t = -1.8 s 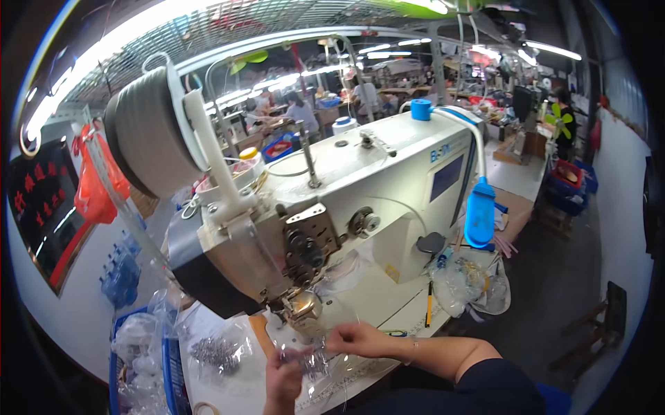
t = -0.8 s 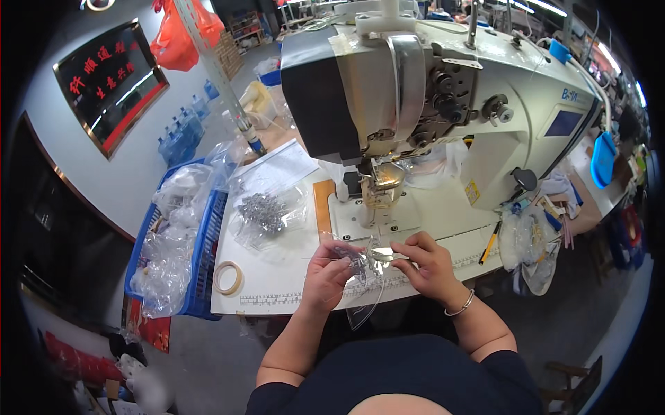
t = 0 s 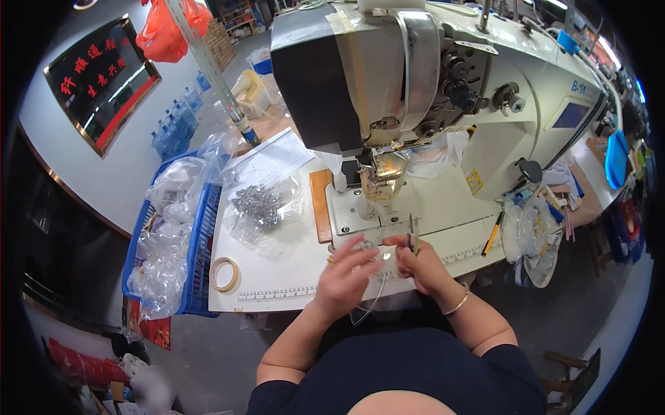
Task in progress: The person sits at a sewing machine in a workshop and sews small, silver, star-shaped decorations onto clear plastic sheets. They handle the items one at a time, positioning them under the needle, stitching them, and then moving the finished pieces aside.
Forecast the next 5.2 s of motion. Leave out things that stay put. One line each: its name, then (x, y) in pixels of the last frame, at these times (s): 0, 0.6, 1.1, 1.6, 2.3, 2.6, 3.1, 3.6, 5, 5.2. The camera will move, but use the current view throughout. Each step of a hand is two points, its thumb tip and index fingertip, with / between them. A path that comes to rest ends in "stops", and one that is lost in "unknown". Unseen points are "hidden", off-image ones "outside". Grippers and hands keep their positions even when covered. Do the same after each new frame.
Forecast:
thread snips with green and blue handle: (412, 238) (402, 244) (424, 241) (380, 265) (397, 248) (397, 244) (386, 241) (378, 271) (360, 267) (363, 266)
clear plastic piece with silver decoration sewn on: (370, 256) (367, 266) (363, 268) (367, 273) (351, 257) (335, 261) (342, 265) (348, 268) (353, 266) (354, 267)
left hand: (367, 269)/(375, 262) (365, 276)/(357, 258) (352, 273)/(352, 267) (355, 278)/(356, 274) (346, 269)/(332, 247) (333, 270)/(333, 254) (333, 274)/(334, 263) (338, 274)/(321, 256) (344, 274)/(342, 259) (345, 274)/(342, 259)
right hand: (395, 247)/(391, 242) (381, 245)/(386, 259) (424, 243)/(422, 222) (392, 273)/(391, 258) (395, 255)/(397, 241) (382, 254)/(387, 239) (364, 258)/(362, 252) (376, 271)/(363, 257) (372, 270)/(370, 261) (374, 269)/(372, 261)

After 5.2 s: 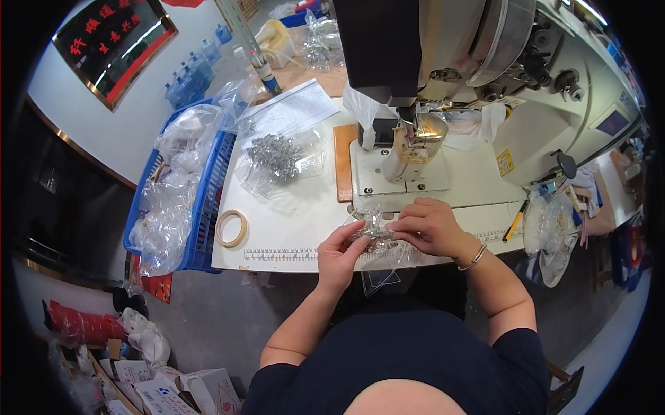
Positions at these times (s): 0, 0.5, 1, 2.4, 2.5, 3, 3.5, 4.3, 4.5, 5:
thread snips with green and blue handle: (389, 233) (409, 220) (425, 224) (470, 204) (485, 205) (472, 221) (471, 220) (473, 214) (489, 214) (489, 214)
clear plastic piece with silver decoration sewn on: (375, 232) (358, 226) (356, 238) (252, 142) (223, 108) (272, 153) (272, 149) (277, 149) hidden hidden
left hand: (365, 240)/(364, 222) (351, 234)/(338, 208) (349, 255)/(354, 262) (239, 145)/(231, 139) (211, 119)/(211, 110) (257, 140)/(262, 143) (253, 134)/(252, 130) (259, 152)/(267, 146) (376, 212)/(376, 202) (410, 238)/(409, 222)
right hand: (398, 238)/(397, 229) (415, 226)/(416, 215) (425, 230)/(427, 214) (477, 208)/(474, 201) (491, 211)/(489, 204) (481, 225)/(484, 218) (479, 225)/(482, 217) (476, 223)/(482, 213) (442, 226)/(448, 211) (425, 250)/(428, 247)

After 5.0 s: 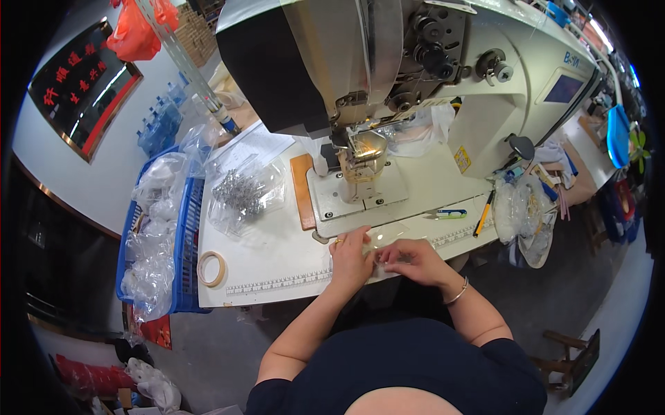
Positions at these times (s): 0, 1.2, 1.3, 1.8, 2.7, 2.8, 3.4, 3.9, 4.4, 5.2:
silver star-shaped decoration: hidden hidden hidden (389, 218) (375, 237) (375, 237) (374, 236) (372, 240) (373, 245) (370, 247)
left hand: (378, 251)/(373, 237) (285, 264)/(279, 244) (290, 258)/(286, 240) (378, 230)/(382, 221) (365, 237)/(364, 233) (365, 237)/(364, 233) (365, 236)/(364, 234) (363, 236)/(363, 236) (362, 238)/(358, 231) (362, 245)/(365, 233)
right hand: (391, 260)/(394, 257) (399, 131)/(395, 126) (404, 124)/(403, 122) (386, 223)/(387, 231) (379, 234)/(376, 237) (379, 233)/(377, 237) (379, 232)/(375, 238) (379, 235)/(375, 240) (373, 242)/(368, 235) (371, 246)/(365, 243)

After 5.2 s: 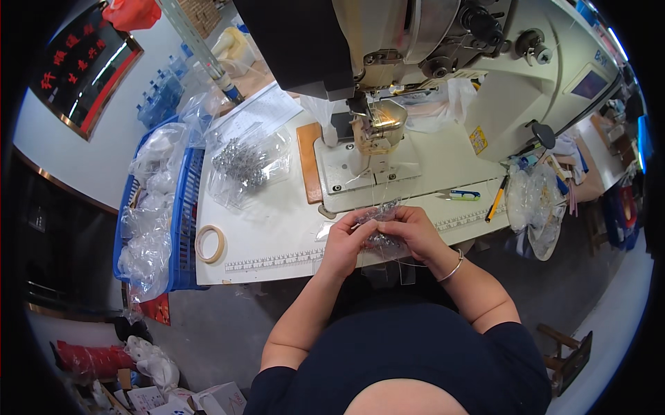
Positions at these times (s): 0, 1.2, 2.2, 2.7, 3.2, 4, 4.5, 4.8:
clear plastic sheet: (386, 249) (378, 231) (382, 237) (375, 236) (379, 233) (383, 233) (382, 233) (379, 237)
left hand: (373, 222)/(375, 210) (360, 219)/(366, 210) (355, 224)/(363, 218) (359, 228)/(366, 221) (360, 228)/(367, 221) (374, 236)/(369, 216) (376, 235)/(369, 216) (380, 237)/(374, 215)
right hand: (382, 225)/(375, 221) (381, 217)/(391, 198) (380, 226)/(380, 219) (379, 227)/(382, 219) (380, 228)/(383, 219) (383, 227)/(387, 201) (381, 227)/(390, 202) (390, 215)/(386, 209)

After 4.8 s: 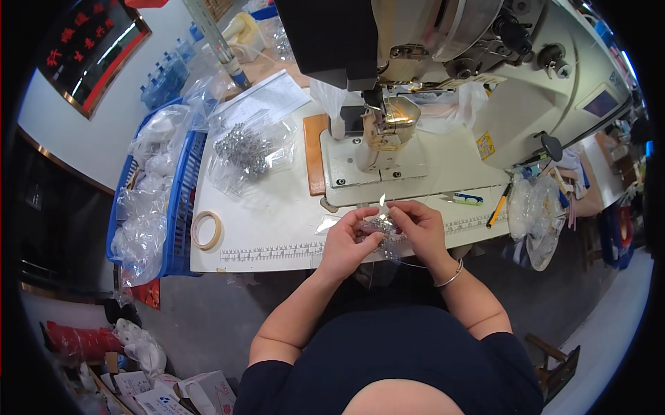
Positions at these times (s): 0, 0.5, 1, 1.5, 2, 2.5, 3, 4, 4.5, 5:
clear plastic sheet: (383, 234) (381, 240) (380, 235) (381, 248) (372, 244) (376, 248) (377, 233) (368, 230) stops
silver star-shaped decoration: (382, 228) (380, 233) (379, 229) (380, 239) (370, 240) (375, 242) (377, 227) (367, 224) stops
left hand: (381, 235)/(377, 212) (374, 237)/(372, 215) (371, 235)/(369, 214) (367, 252)/(376, 256) (361, 264)/(373, 268) (365, 265)/(379, 271) (369, 232)/(364, 214) (359, 231)/(357, 216) (356, 230)/(353, 215) (354, 229)/(352, 217)
right hand: (393, 213)/(389, 207) (396, 238)/(388, 213) (385, 230)/(382, 217) (390, 242)/(385, 222) (391, 248)/(378, 239) (398, 246)/(385, 245) (386, 222)/(382, 227) (380, 239)/(385, 232) (375, 236)/(377, 227) (372, 232)/(375, 230)

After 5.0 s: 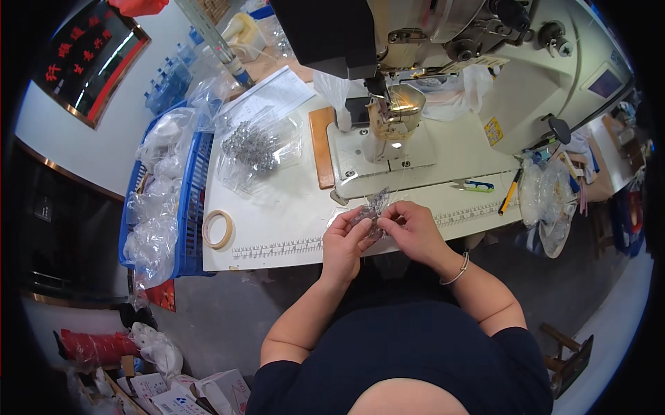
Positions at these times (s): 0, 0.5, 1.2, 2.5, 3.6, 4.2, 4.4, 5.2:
clear plastic sheet: (374, 221) (376, 223) (376, 223) (381, 226) (382, 230) (389, 230) (389, 225) (387, 232)
silver star-shaped decoration: (374, 215) (376, 217) (375, 217) (380, 221) (382, 225) (389, 226) (389, 220) (388, 228)
left hand: (365, 220)/(363, 208) (369, 224)/(365, 211) (374, 228)/(368, 211) (372, 238)/(371, 215) (380, 233)/(374, 215) (386, 233)/(380, 214) (386, 228)/(382, 209) (392, 229)/(395, 209)
right hand: (383, 223)/(386, 221) (385, 223)/(387, 220) (384, 223)/(387, 219) (391, 228)/(394, 226) (386, 235)/(395, 206) (390, 226)/(393, 215) (394, 222)/(397, 207) (403, 221)/(407, 216)

